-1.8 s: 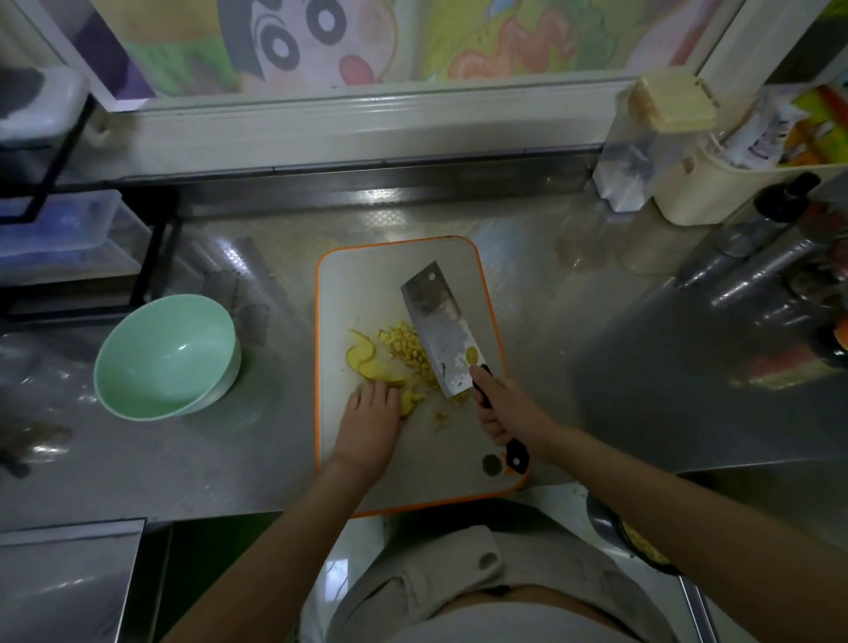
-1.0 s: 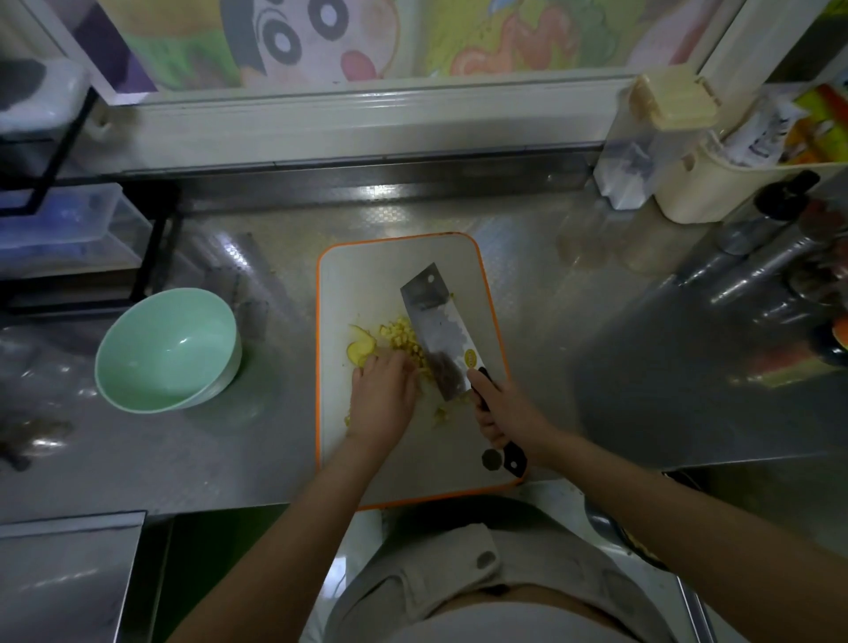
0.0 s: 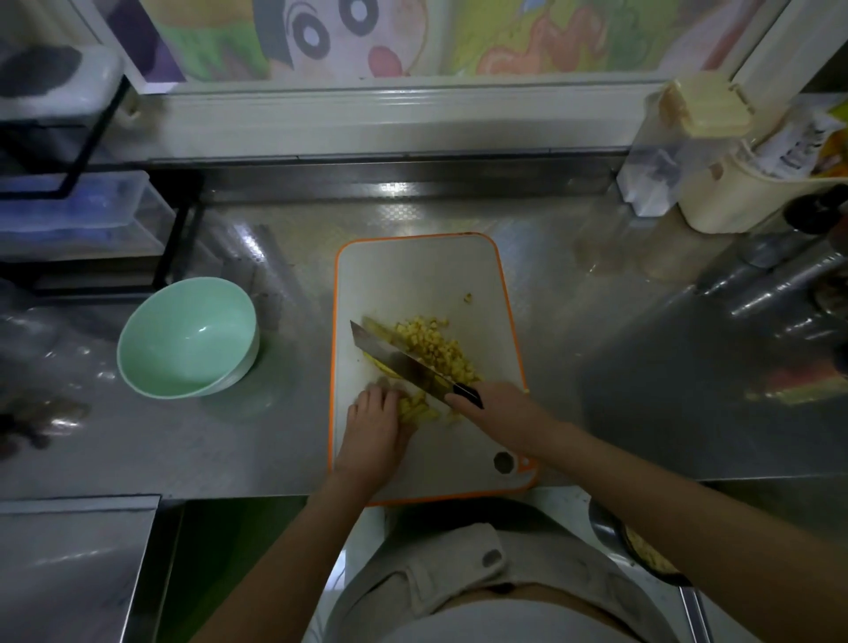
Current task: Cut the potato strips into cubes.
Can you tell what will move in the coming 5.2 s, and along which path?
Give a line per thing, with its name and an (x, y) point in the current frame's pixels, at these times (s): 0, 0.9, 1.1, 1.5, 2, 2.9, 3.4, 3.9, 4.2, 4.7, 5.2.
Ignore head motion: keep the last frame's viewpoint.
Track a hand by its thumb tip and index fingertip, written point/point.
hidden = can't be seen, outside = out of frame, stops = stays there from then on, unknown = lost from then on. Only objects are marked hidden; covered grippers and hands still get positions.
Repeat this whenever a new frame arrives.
cleaver with black handle: (408, 366) (407, 373) (408, 375) (409, 375) (409, 376) (406, 382) (403, 382) (405, 385) (404, 383) (403, 382) (407, 363)
left hand: (410, 425)/(400, 396) (404, 418)/(389, 389) (383, 430)/(381, 407) (387, 427)/(381, 392) (404, 426)/(377, 386) (401, 424)/(379, 383) (398, 419)/(379, 380) (399, 430)/(390, 410) (398, 430)/(390, 414) (399, 431)/(394, 411) (405, 429)/(398, 407)
right hand: (446, 394)/(478, 416) (446, 399)/(469, 416) (451, 405)/(473, 419) (443, 412)/(460, 427) (439, 414)/(460, 434) (446, 413)/(464, 423) (435, 421)/(457, 443) (440, 420)/(463, 440) (436, 418)/(456, 436) (434, 421)/(452, 440) (444, 399)/(458, 414)

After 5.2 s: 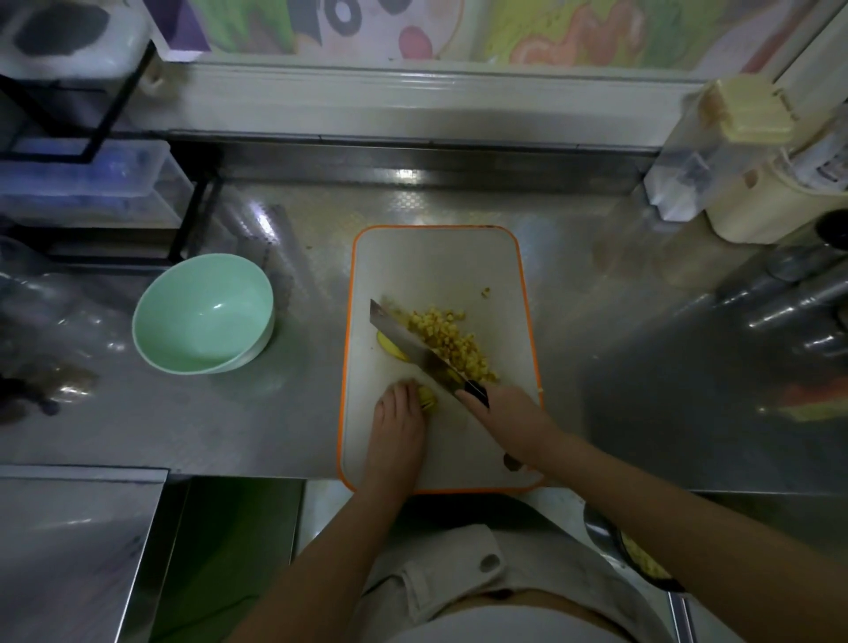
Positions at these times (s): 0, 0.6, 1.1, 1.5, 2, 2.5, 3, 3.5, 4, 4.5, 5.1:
cleaver with black handle: (423, 354) (420, 366) (417, 368) (416, 366) (428, 357) (418, 370) (410, 374) (425, 349) (422, 357) (415, 368) (404, 366)
left hand: (416, 420)/(409, 397) (408, 437)/(416, 412) (408, 422)/(417, 409) (411, 435)/(420, 415) (408, 409)/(405, 379) (409, 419)/(410, 401) (405, 413)/(409, 406) (414, 404)/(405, 371) (419, 407)/(408, 382) (406, 406)/(409, 401) (407, 411)/(407, 404)
right hand: (459, 393)/(470, 408) (453, 406)/(476, 431) (447, 408)/(466, 432) (455, 397)/(479, 419) (461, 398)/(484, 424) (452, 410)/(470, 431) (440, 412)/(453, 417) (461, 386)/(487, 408) (457, 395)/(481, 417) (450, 405)/(474, 428) (441, 407)/(461, 425)

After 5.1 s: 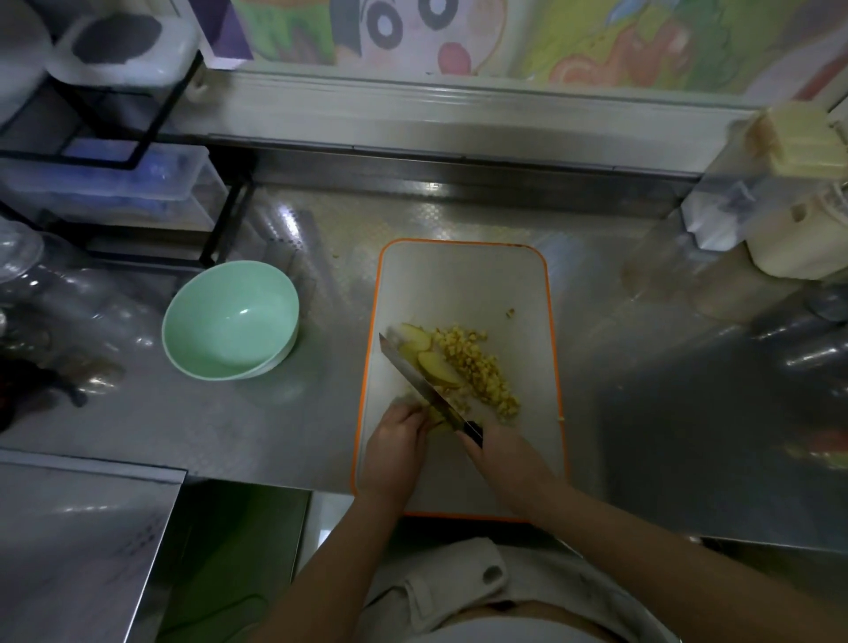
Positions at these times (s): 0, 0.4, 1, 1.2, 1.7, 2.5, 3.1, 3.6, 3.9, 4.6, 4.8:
cleaver with black handle: (424, 386) (434, 371) (435, 374) (432, 380) (426, 391) (436, 379) (435, 383) (429, 397) (430, 390) (421, 399) (418, 395)
left hand: (424, 430)/(424, 423) (425, 431)/(425, 420) (419, 425)/(421, 410) (419, 423)/(422, 411) (420, 428)/(426, 420) (420, 425)/(423, 410) (426, 433)/(420, 412) (437, 439)/(417, 399) (430, 431)/(418, 405) (415, 426)/(419, 424) (412, 430)/(417, 428)
right hand: (459, 430)/(479, 451) (469, 408)/(494, 432) (467, 413)/(494, 443) (463, 420)/(482, 450) (459, 429)/(479, 454) (472, 418)/(492, 448) (470, 425)/(489, 451) (458, 438)/(482, 467) (463, 433)/(482, 454) (451, 436)/(474, 461) (453, 436)/(469, 457)

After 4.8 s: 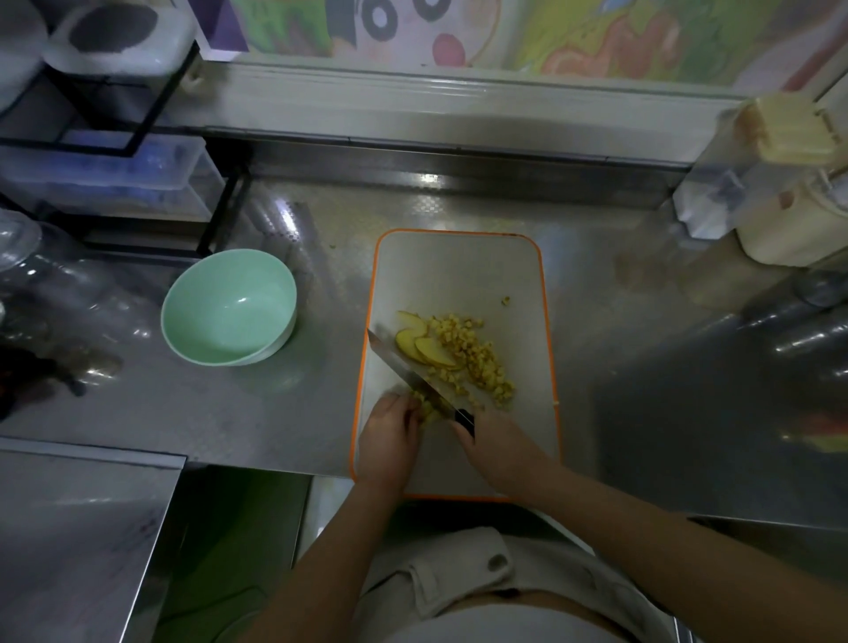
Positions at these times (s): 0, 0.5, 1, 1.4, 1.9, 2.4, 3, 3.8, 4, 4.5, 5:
cleaver with black handle: (415, 379) (429, 364) (424, 369) (422, 382) (415, 383) (418, 380) (438, 361) (426, 377) (423, 378) (420, 375) (432, 361)
right hand: (449, 419)/(465, 439) (465, 404)/(481, 430) (460, 408)/(470, 420) (456, 417)/(474, 434) (448, 423)/(466, 445) (455, 416)/(475, 440) (474, 401)/(498, 429) (460, 414)/(479, 428) (456, 415)/(474, 428) (455, 414)/(467, 425) (468, 398)/(491, 420)

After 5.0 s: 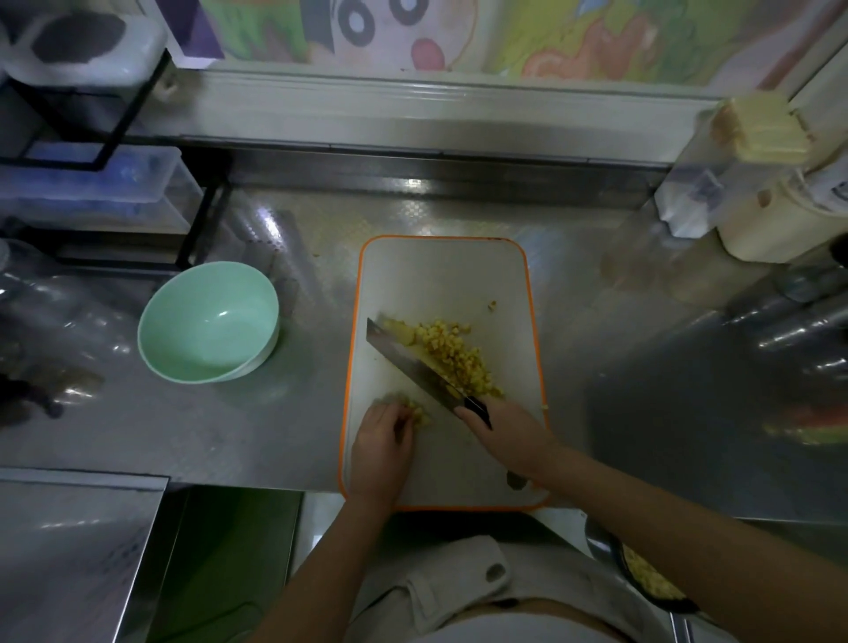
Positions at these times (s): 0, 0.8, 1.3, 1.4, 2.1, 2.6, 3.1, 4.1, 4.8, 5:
cleaver with black handle: (419, 370) (411, 383) (405, 386) (401, 386) (415, 369) (406, 386) (404, 387) (409, 382) (399, 389) (395, 389)
right hand: (456, 407)/(480, 428) (446, 422)/(465, 442) (441, 425)/(464, 448) (438, 425)/(460, 448) (453, 406)/(479, 433) (441, 423)/(463, 446) (438, 426)/(464, 452) (447, 419)/(463, 442) (435, 425)/(456, 448) (432, 425)/(447, 448)

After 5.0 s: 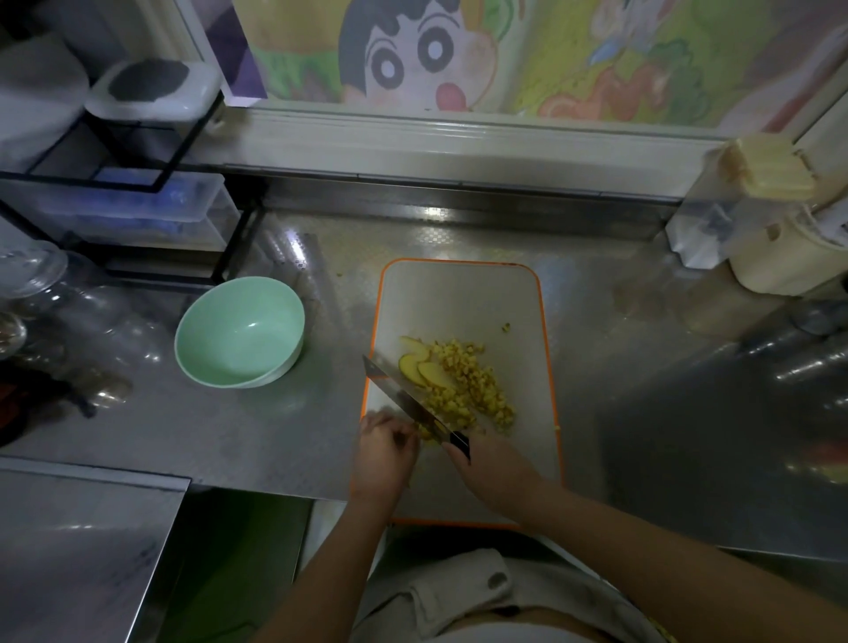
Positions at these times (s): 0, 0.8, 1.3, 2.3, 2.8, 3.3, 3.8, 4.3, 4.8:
cleaver with black handle: (411, 402) (424, 395) (430, 393) (419, 407) (413, 403) (426, 383) (412, 404) (407, 409) (415, 388)
left hand: (412, 436)/(418, 439) (434, 475)/(414, 451) (416, 436)/(412, 439) (416, 442)/(416, 446) (413, 440)/(414, 446) (415, 444)/(413, 444) (401, 454)/(404, 464) stops
right hand: (445, 438)/(459, 462) (459, 431)/(476, 453) (465, 432)/(474, 451) (450, 443)/(462, 466) (441, 442)/(457, 460) (457, 424)/(477, 450) (444, 441)/(454, 452) (439, 447)/(457, 456) (450, 430)/(460, 451)

